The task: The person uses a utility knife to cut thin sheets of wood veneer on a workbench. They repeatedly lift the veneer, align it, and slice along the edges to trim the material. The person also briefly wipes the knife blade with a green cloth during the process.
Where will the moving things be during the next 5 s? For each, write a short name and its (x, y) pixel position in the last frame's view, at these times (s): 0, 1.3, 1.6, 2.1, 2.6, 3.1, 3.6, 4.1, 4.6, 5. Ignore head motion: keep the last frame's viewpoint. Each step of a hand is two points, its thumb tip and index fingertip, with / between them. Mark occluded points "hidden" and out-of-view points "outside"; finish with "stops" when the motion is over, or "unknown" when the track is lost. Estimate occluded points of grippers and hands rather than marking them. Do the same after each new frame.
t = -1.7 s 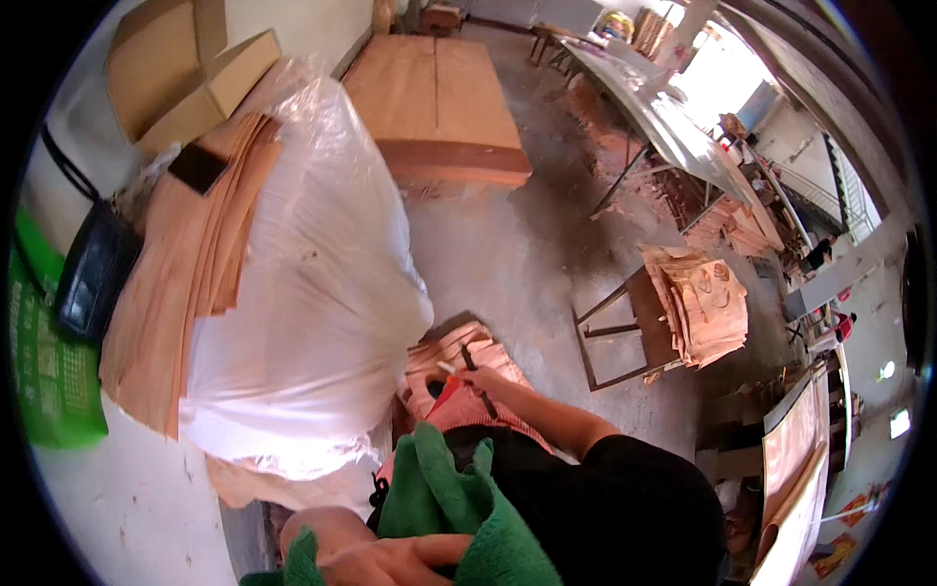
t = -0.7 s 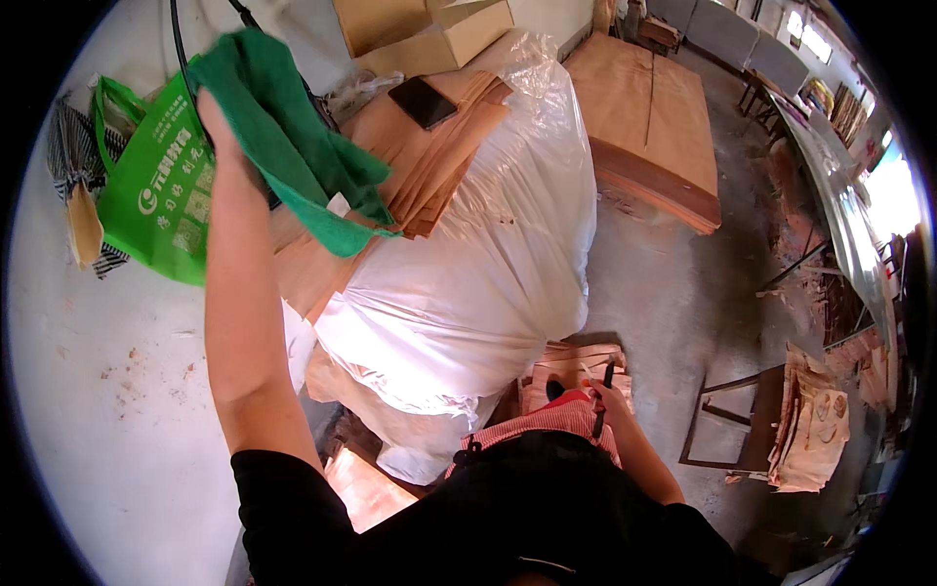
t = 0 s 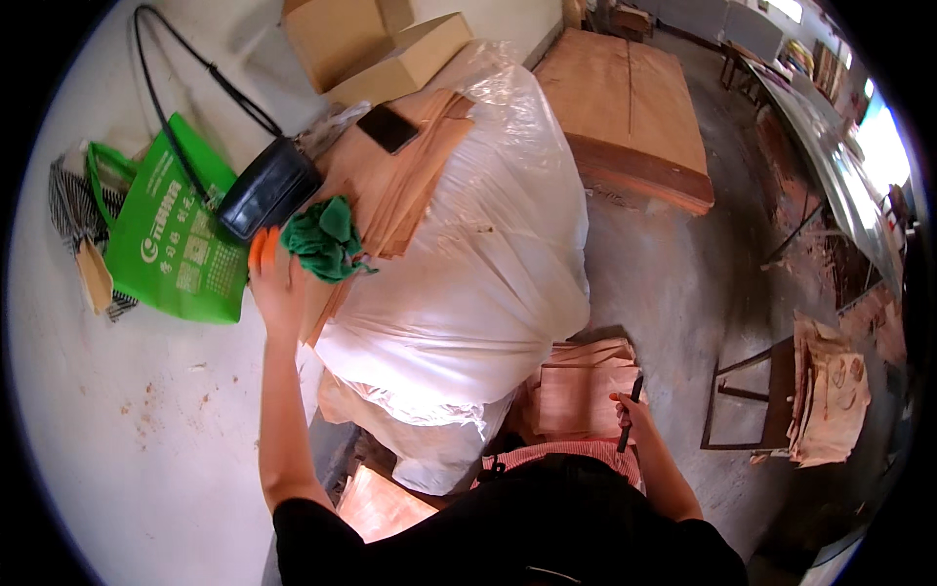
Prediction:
black utility knife: (630, 413) (695, 572) outside outside outside outside outside outside outside outside
short white tape strip: hidden (711, 562) (734, 578) outside outside outside outside outside hidden hidden
left hand: (301, 263)/(286, 238) (751, 467)/(745, 463) (782, 485)/(780, 483) (795, 531)/(793, 528) unknown
right hand: (622, 395)/(614, 399) (707, 565)/(707, 561) (729, 581)/(729, 577) outside outside outside outside outside outside outside

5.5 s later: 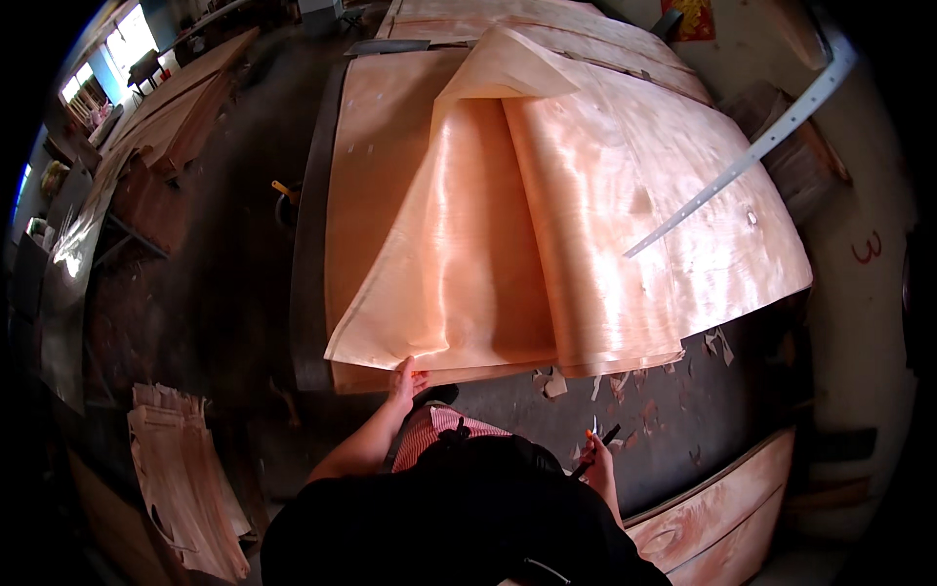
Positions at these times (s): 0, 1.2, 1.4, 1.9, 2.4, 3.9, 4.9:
black utility knife: (594, 453) (513, 480) (465, 491) (395, 454) (368, 320) (418, 296) (366, 356)
large wood veneer sheet: (468, 220) (453, 257) (443, 260) stops
short white tape strip: (594, 425) (518, 445) (477, 458) (389, 421) (355, 288) (401, 283) (353, 342)
left hand: (411, 357)/(417, 359) (356, 306)/(351, 269) (356, 304)/(352, 268) (359, 304)/(355, 271) (331, 308)/(345, 279) (379, 306)/(399, 282) (324, 357)/(353, 338)
right hand: (595, 435)/(588, 435) (517, 459)/(510, 458) (469, 472)/(464, 469) (395, 434)/(390, 436) (359, 303)/(355, 310) (411, 301)/(410, 306) (353, 347)/(349, 357)

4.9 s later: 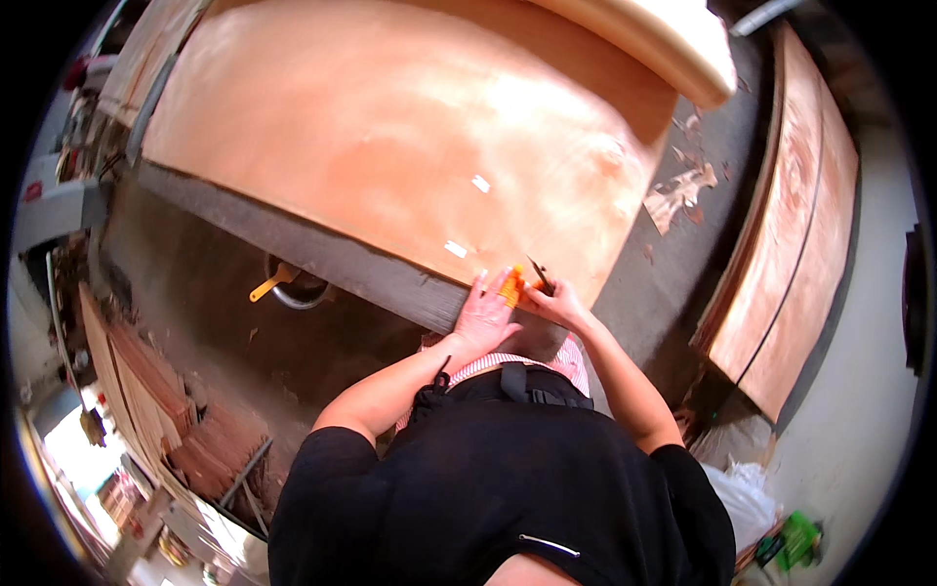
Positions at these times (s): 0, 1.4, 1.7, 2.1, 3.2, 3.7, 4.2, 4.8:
black utility knife: (543, 278) (496, 360) (463, 350) (293, 239) (215, 164) (299, 275) (435, 394) (531, 382)
short white tape strip: (527, 286) (459, 357) (423, 346) (258, 235) (179, 154) stops
left hand: (518, 328)/(516, 282) (385, 380)/(378, 355) (327, 353)/(316, 330) (197, 237)/(194, 226) (206, 175)/(200, 152) (200, 185)/(187, 172) (322, 319)/(315, 287) (371, 226)/(358, 204)
right hand: (526, 288)/(529, 299) (475, 350)/(472, 349) (442, 340)/(439, 338) (280, 234)/(284, 238) (208, 159)/(209, 172) (290, 255)/(288, 264) (432, 374)/(422, 363) (540, 361)/(528, 345)

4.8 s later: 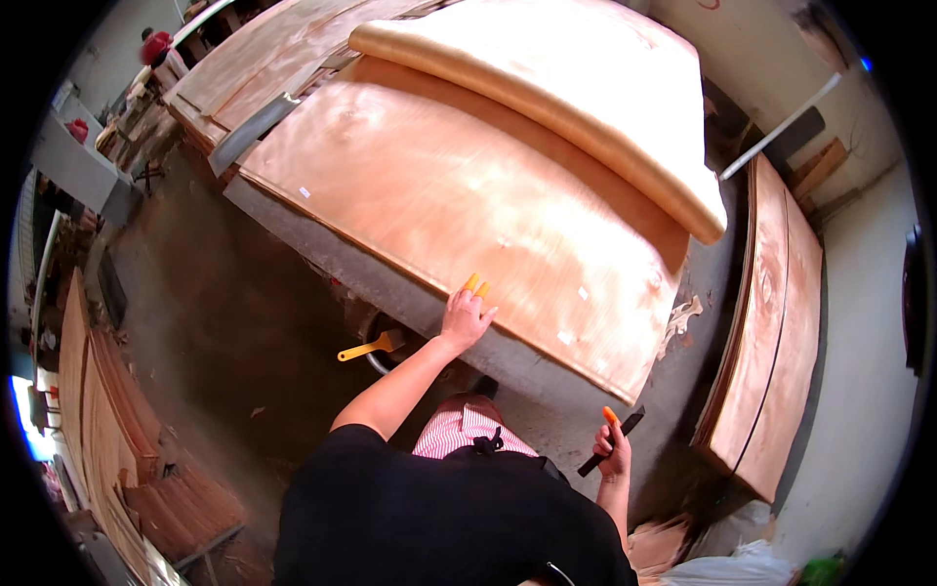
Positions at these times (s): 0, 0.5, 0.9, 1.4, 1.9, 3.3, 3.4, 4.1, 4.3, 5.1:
black utility knife: (612, 441) (748, 308) (777, 175) (769, 163) (765, 242) (616, 208) (614, 208) (668, 226) (693, 286) (667, 335)
large wood veneer sheet: (571, 81) (571, 81) (571, 81) (571, 81) (571, 81) (571, 81) (571, 81) (571, 81) (571, 81) (598, 149)
white tape strip: hidden (753, 147) (753, 147) (754, 141) (756, 216) (623, 244) (623, 245) (652, 215) (684, 260) (645, 325)
left hand: (497, 313)/(485, 294) (535, 305)/(528, 272) (524, 310)/(521, 276) (521, 313)/(520, 278) (522, 311)/(520, 277) (600, 235)/(598, 207) (601, 234)/(600, 208) (609, 241)/(596, 217) (629, 213)/(616, 200) (660, 167)/(646, 148)
right hand: (620, 422)/(608, 413) (743, 290)/(734, 287) (778, 148)/(780, 144) (773, 138)/(764, 135) (771, 224)/(766, 217) (604, 212)/(604, 219) (606, 214)/(606, 221) (659, 229)/(657, 234) (688, 279)/(684, 281) (667, 328)/(656, 331)

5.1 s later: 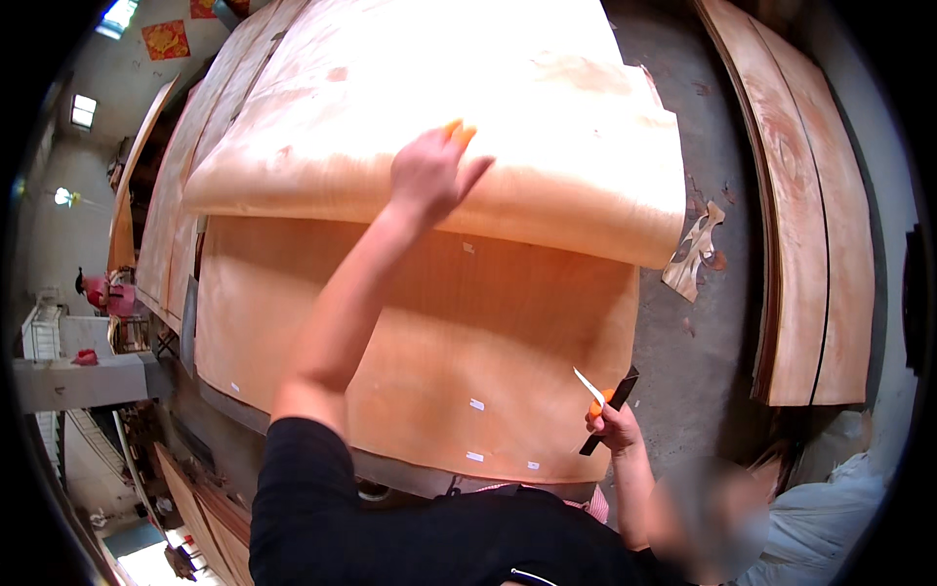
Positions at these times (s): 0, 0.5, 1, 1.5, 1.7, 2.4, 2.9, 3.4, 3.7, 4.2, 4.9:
black utility knife: (611, 412) (629, 447) (644, 507) (584, 489) (559, 490) (546, 508) (499, 496) (354, 407) (358, 408) (365, 342) (373, 308)
large wood veneer sheet: (454, 146) (427, 250) (420, 322) (433, 332) (404, 324) (383, 298) stops
white tape strip: (589, 387) (615, 429) (638, 518) (563, 473) (530, 477) (512, 497) (467, 482) (329, 405) (333, 406) (342, 343) (370, 317)
left hand: (492, 174)/(467, 145) (473, 363)/(459, 322) (528, 343)/(482, 325) (468, 474)/(457, 439) (467, 466)/(447, 433) (454, 458)/(426, 430) (451, 463)/(429, 438) (351, 452)/(330, 439) (354, 430)/(329, 410) (331, 409)/(317, 397) (353, 360)/(352, 352)
right hand: (607, 405)/(593, 408) (632, 452)/(619, 456) (645, 524)/(629, 514) (575, 491)/(567, 486) (548, 493)/(547, 488) (531, 509)/(527, 502) (483, 496)/(484, 494) (341, 414)/(345, 412) (340, 413)/(350, 411) (345, 348)/(356, 352) (376, 319)/(385, 322)

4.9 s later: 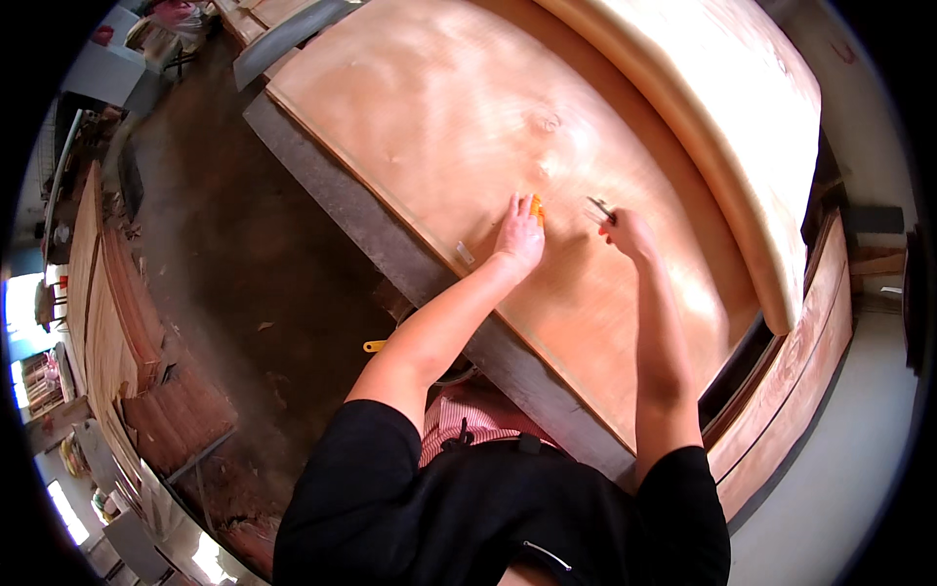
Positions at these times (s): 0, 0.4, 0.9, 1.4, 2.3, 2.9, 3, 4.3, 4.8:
black utility knife: (606, 214) (597, 381) (511, 456) (461, 455) (426, 171) (402, 178) (397, 174) (351, 252) (350, 239)
large wood veneer sheet: (725, 117) (725, 117) (725, 117) (725, 117) (725, 117) (725, 117) (725, 117) (627, 13) (601, 17)
white tape strip: (594, 217) (586, 354) (510, 429) (456, 426) (401, 168) (389, 169) (385, 166) (348, 240) (346, 229)
left hand: (537, 232)/(531, 223) (499, 253)/(508, 237) (375, 383)/(376, 363) (335, 386)/(339, 366) (271, 243)/(283, 228) (377, 224)/(389, 176) (376, 224)/(387, 175) outside outside
right hand: (603, 224)/(603, 232) (589, 367)/(582, 355) (511, 441)/(505, 438) (458, 438)/(453, 436) (404, 176)/(408, 181) (391, 187)/(403, 195) (392, 186)/(403, 193) (349, 243)/(347, 239) (346, 233)/(346, 228)

